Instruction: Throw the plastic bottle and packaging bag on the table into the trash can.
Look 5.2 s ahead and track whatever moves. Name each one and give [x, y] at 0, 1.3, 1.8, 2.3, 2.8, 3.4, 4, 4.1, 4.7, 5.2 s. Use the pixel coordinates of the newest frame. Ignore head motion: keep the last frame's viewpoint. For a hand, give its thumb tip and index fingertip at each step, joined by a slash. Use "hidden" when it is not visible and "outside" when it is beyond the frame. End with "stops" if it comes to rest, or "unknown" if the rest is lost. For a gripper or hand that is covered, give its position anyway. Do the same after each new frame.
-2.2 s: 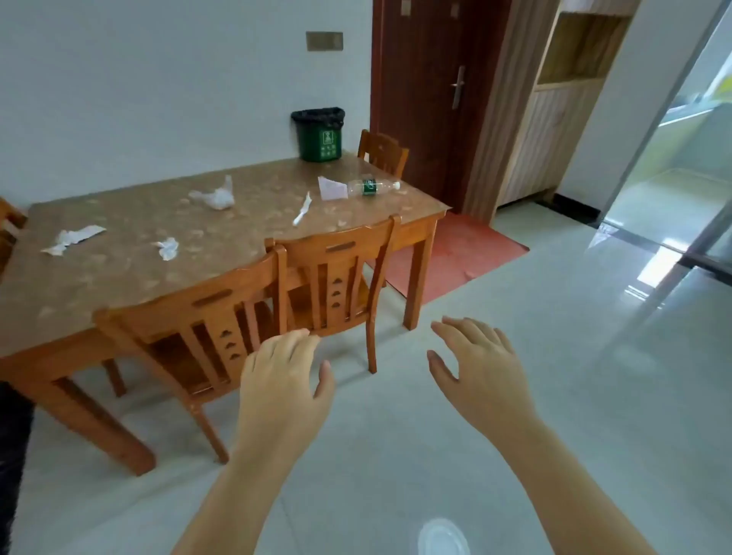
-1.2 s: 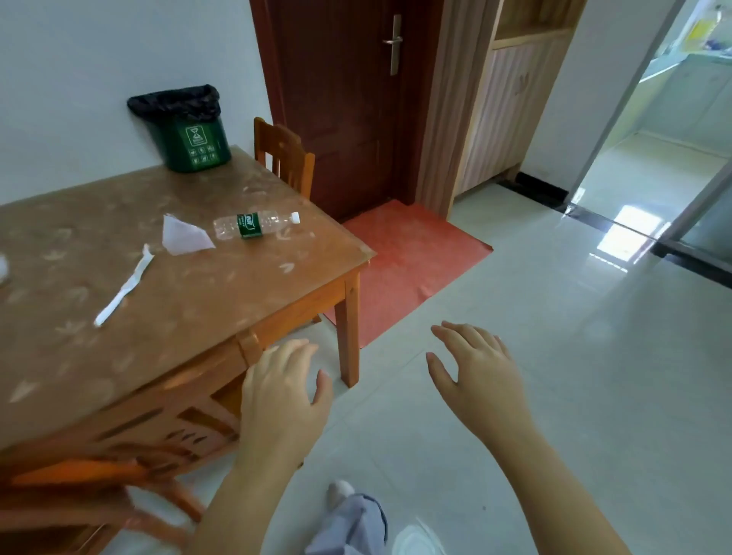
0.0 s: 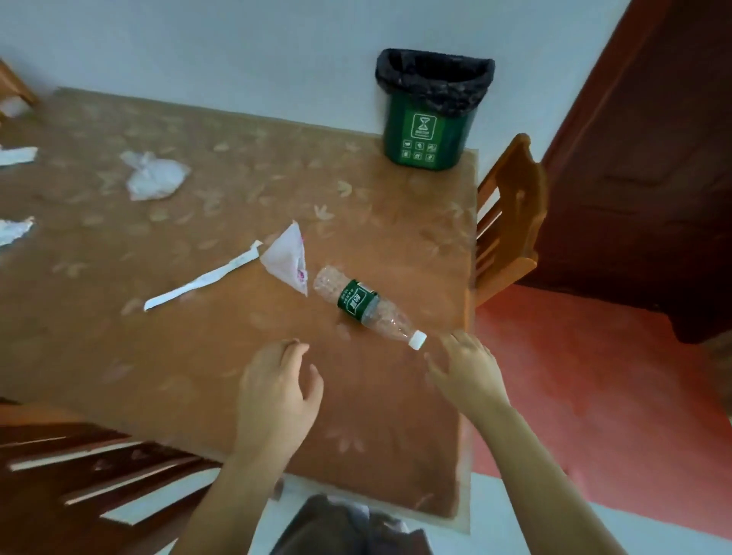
clear plastic bottle with green label: [367, 307] [357, 225] [364, 238] [515, 252] outside [630, 105] [500, 43] [489, 42] [484, 64] [495, 54]
white and pink packaging bag: [287, 259] [283, 253] [291, 260] [412, 263] [644, 256] [542, 125] [466, 86] [469, 76] [462, 31] [448, 41]
left hand: [310, 377]/[303, 355] [297, 265]/[278, 266] [286, 283]/[280, 281] [399, 303]/[400, 300] [620, 298]/[633, 297] [541, 154]/[539, 156] [476, 113]/[469, 116] [479, 100]/[469, 106] [466, 53]/[455, 63] [440, 59]/[442, 57]
right hand: [429, 354]/[429, 334] [383, 259]/[391, 251] [389, 274]/[397, 268] [550, 316]/[566, 301] outside [659, 152]/[672, 136] [528, 71]/[528, 60] [514, 63]/[513, 52] [474, 67]/[468, 59] [498, 59]/[487, 58]

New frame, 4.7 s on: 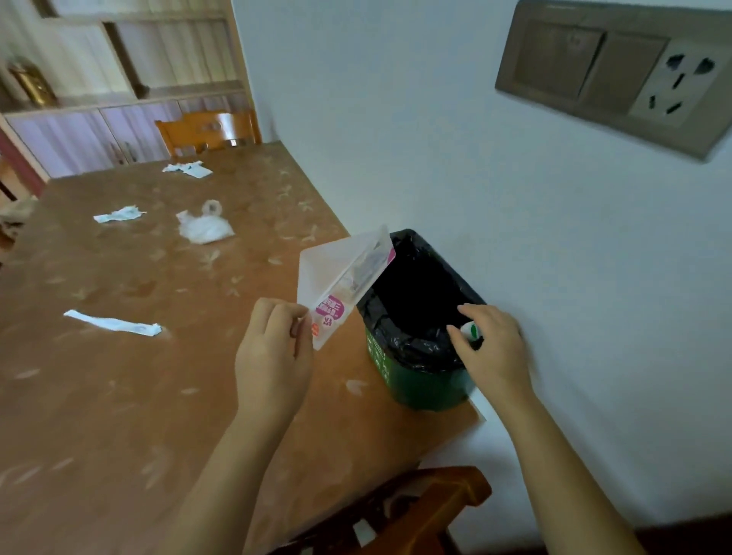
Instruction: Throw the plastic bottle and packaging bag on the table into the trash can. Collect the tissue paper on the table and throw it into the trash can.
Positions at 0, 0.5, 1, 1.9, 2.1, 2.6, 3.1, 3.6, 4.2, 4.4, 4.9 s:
white and pink packaging bag: [341, 280] [401, 272] [415, 320] hidden hidden hidden hidden hidden hidden hidden hidden
left hand: [305, 316]/[302, 316] [375, 288]/[376, 288] [380, 331]/[376, 320] outside outside unknown
right hand: [451, 326]/[458, 308] [479, 345]/[483, 328] [458, 349]/[460, 328] outside outside outside outside outside outside outside outside

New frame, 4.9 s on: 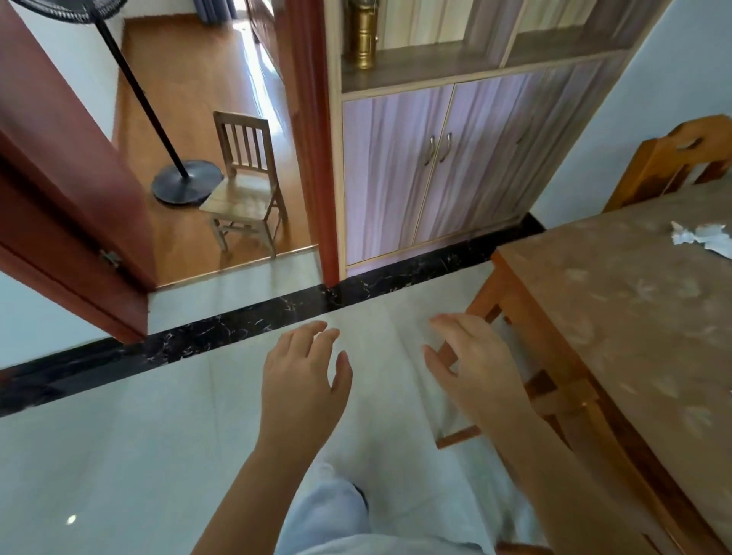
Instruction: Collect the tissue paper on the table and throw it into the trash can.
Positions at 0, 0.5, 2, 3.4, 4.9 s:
crumpled white tissue wad: [710, 232] [710, 232] [710, 232] [687, 236] [432, 223]
small crumpled white tissue: [683, 235] [683, 235] [683, 235] [694, 241] [373, 228]
left hand: [342, 354]/[334, 339] [413, 175]/[411, 177] [684, 143]/[691, 149] [701, 227]/[705, 235] [444, 225]/[444, 224]
right hand: [422, 342]/[430, 323] [465, 201]/[473, 197] [680, 208]/[698, 215] [683, 234]/[685, 232] [371, 219]/[372, 215]

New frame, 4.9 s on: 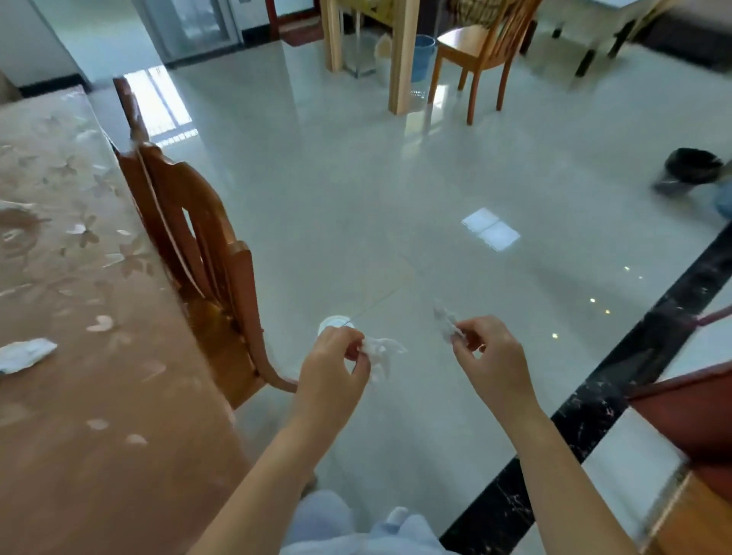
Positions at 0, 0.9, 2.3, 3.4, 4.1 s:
crumpled white tissue wad: [379, 355] [327, 122] [137, 16] outside outside
small crumpled white tissue: [446, 323] [360, 105] [151, 4] outside outside
left hand: [363, 350]/[364, 343] [317, 132]/[319, 128] [136, 26]/[135, 23] outside outside
right hand: [454, 335]/[456, 337] [371, 120]/[371, 118] [164, 13]/[162, 11] outside outside

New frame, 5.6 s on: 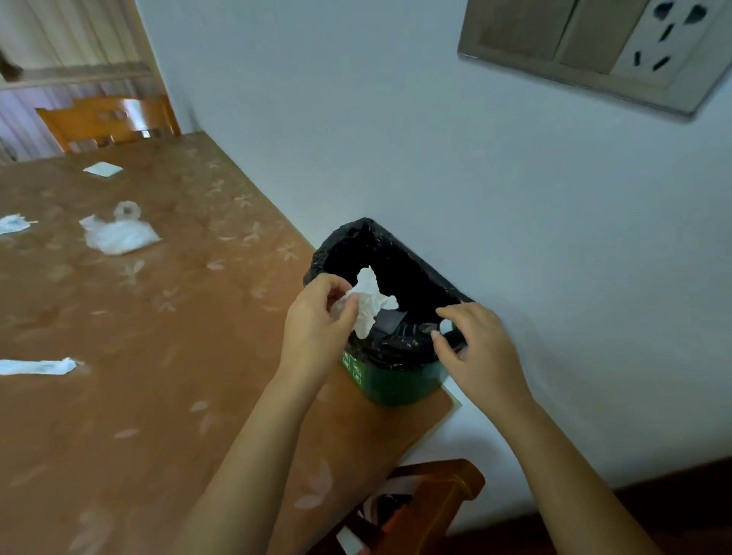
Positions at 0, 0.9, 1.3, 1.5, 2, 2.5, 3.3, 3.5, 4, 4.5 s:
left hand: [354, 292]/[359, 291] [318, 479]/[306, 460] outside unknown
right hand: [436, 333]/[436, 312] [438, 447]/[434, 416] outside outside unknown

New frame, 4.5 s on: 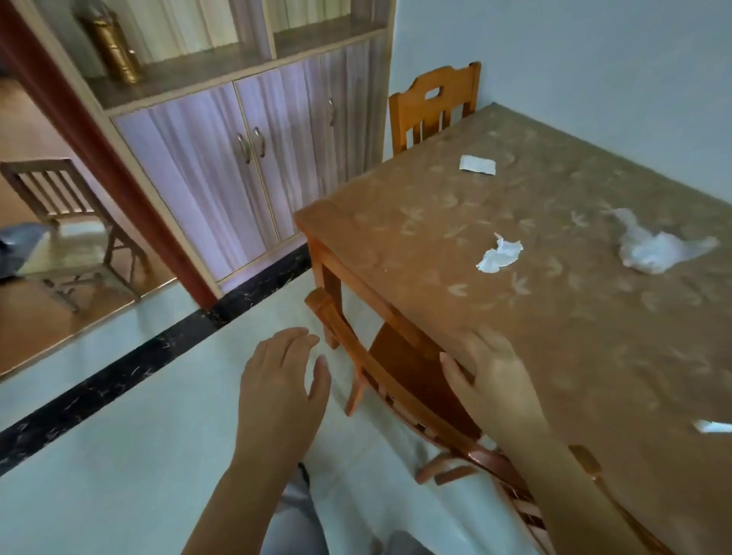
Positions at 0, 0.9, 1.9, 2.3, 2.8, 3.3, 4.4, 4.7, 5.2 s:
long crumpled white tissue: [500, 255] [500, 255] [500, 252] [450, 247] [406, 168] [415, 129] [477, 183] [468, 183] [442, 164]
folded white tissue: [478, 165] [478, 165] [478, 165] [478, 165] [478, 165] [478, 165] [482, 168] [474, 165] [435, 134]
left hand: [320, 355]/[311, 346] [332, 178]/[337, 183] [415, 169]/[418, 178] [398, 168]/[402, 175] [363, 123]/[369, 128] [380, 105]/[388, 103] [467, 169]/[474, 167] [465, 165]/[465, 162] [429, 133]/[428, 129]
right hand: [447, 353]/[446, 337] [381, 214]/[389, 206] [480, 247]/[483, 252] [433, 249]/[434, 246] [391, 167]/[390, 164] [400, 125]/[401, 122] [464, 181]/[463, 175] [454, 180]/[453, 174] [425, 161]/[423, 155]

